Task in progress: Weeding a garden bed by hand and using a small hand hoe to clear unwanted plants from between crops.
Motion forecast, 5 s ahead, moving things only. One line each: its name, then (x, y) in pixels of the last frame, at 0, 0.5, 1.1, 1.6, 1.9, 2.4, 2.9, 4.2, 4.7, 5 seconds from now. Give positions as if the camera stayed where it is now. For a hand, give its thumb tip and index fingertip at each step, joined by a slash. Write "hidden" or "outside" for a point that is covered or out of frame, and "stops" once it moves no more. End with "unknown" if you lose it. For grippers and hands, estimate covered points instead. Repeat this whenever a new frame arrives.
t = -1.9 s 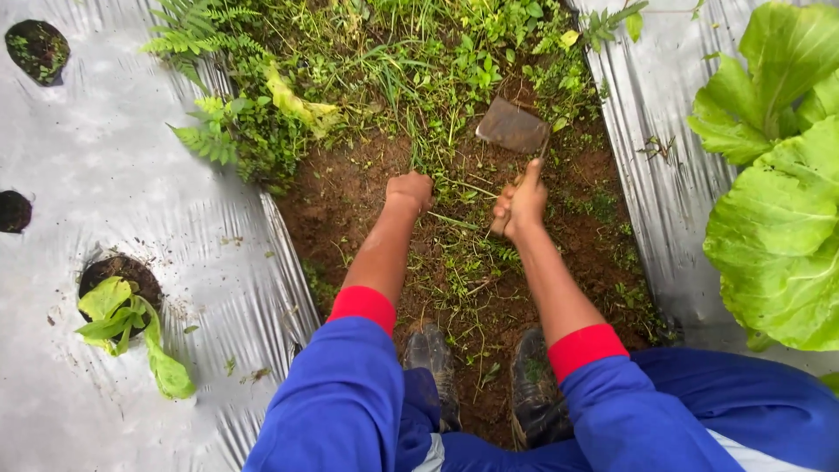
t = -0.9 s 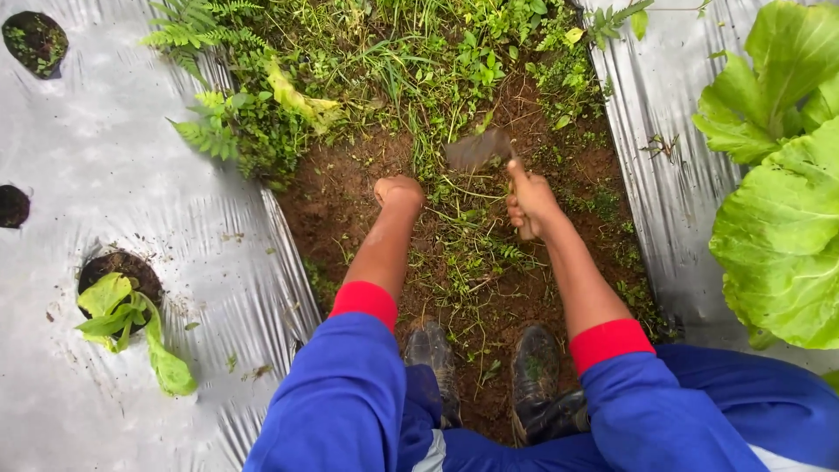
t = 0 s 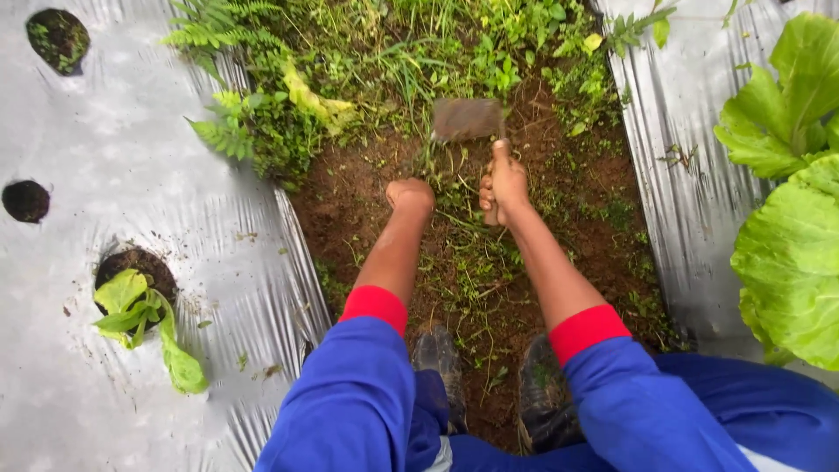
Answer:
small hand hoe: (486, 136) (485, 129) (481, 175) (492, 217) (452, 173) (494, 246) (529, 174) (530, 248) (530, 290) (555, 221)
bunch of cut weeds: (475, 260) (475, 260) (475, 260) (475, 260) (475, 260) (475, 260) (475, 260) (509, 278) (515, 290) (515, 272)
left hand: (417, 212)/(414, 207) (415, 218)/(413, 214) (404, 202)/(405, 206) (401, 182)/(397, 185) (390, 185)/(385, 188) (411, 182)/(408, 184) (423, 196)/(422, 195) (466, 260)/(447, 252) (463, 255)/(441, 253) (465, 252)/(442, 252)
right hand: (499, 144)/(488, 170) (494, 145)/(482, 172) (497, 182)/(489, 211) (497, 239)/(491, 264) (467, 177)/(460, 208) (500, 267)/(497, 286) (540, 188)/(523, 214) (524, 272)/(507, 287) (532, 292)/(505, 306) (549, 244)/(525, 265)

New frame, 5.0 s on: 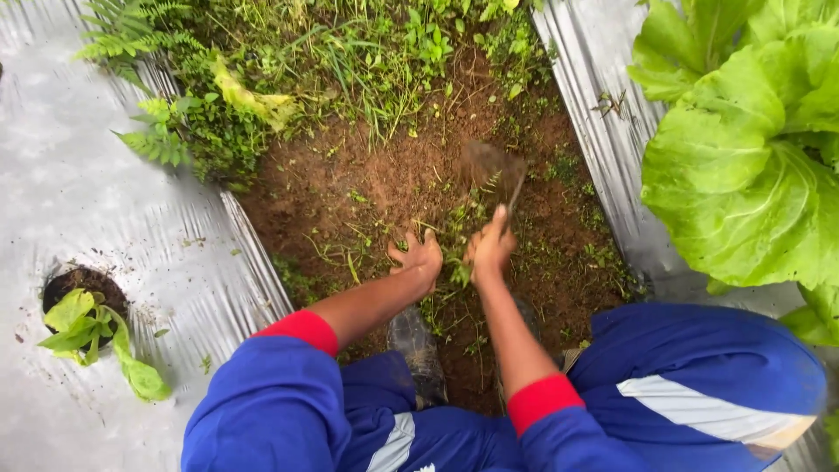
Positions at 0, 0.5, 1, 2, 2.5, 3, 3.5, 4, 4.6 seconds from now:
small hand hoe: (505, 187) (486, 221) (496, 237) (454, 186) (460, 155) (445, 211) (463, 168) hidden hidden
bunch of cut weeds: (455, 239) (455, 253) (461, 254) (431, 182) (433, 179) (447, 180) (484, 1) hidden hidden
left hand: (425, 232)/(405, 235) (414, 227)/(395, 228) (418, 229)/(403, 229) (401, 147)/(370, 165) (432, 172)/(382, 173) (433, 181)/(383, 193) (441, 104)/(363, 146) unknown
right hand: (503, 211)/(482, 235) (485, 244)/(473, 268) (495, 254)/(472, 272) (447, 201)/(436, 220) (465, 172)/(458, 198) (440, 226)/(426, 240) (451, 206)/(440, 215) unknown

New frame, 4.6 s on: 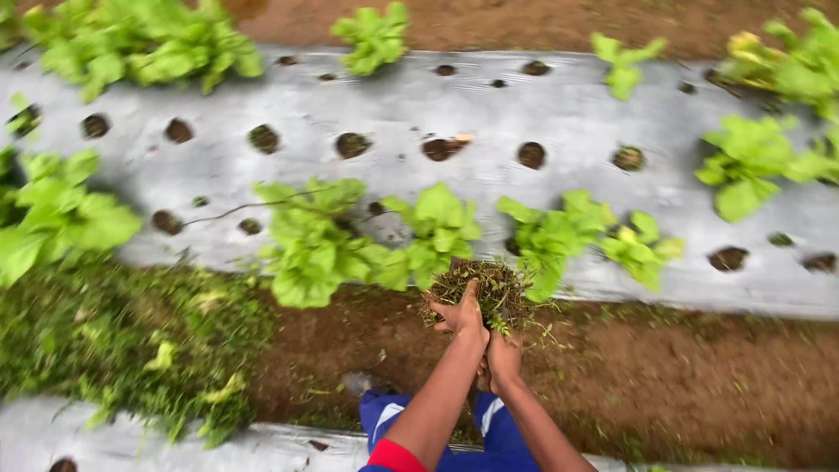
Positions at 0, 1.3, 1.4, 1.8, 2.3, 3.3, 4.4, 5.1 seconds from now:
small hand hoe: (501, 319) outside outside outside outside outside outside outside
bunch of cut weeds: (485, 292) outside outside outside outside outside outside outside
left hand: (470, 280)/(428, 305) outside/(709, 92) outside/(724, 71) outside outside outside outside outside
right hand: (486, 330)/(479, 336) outside outside outside outside outside outside outside

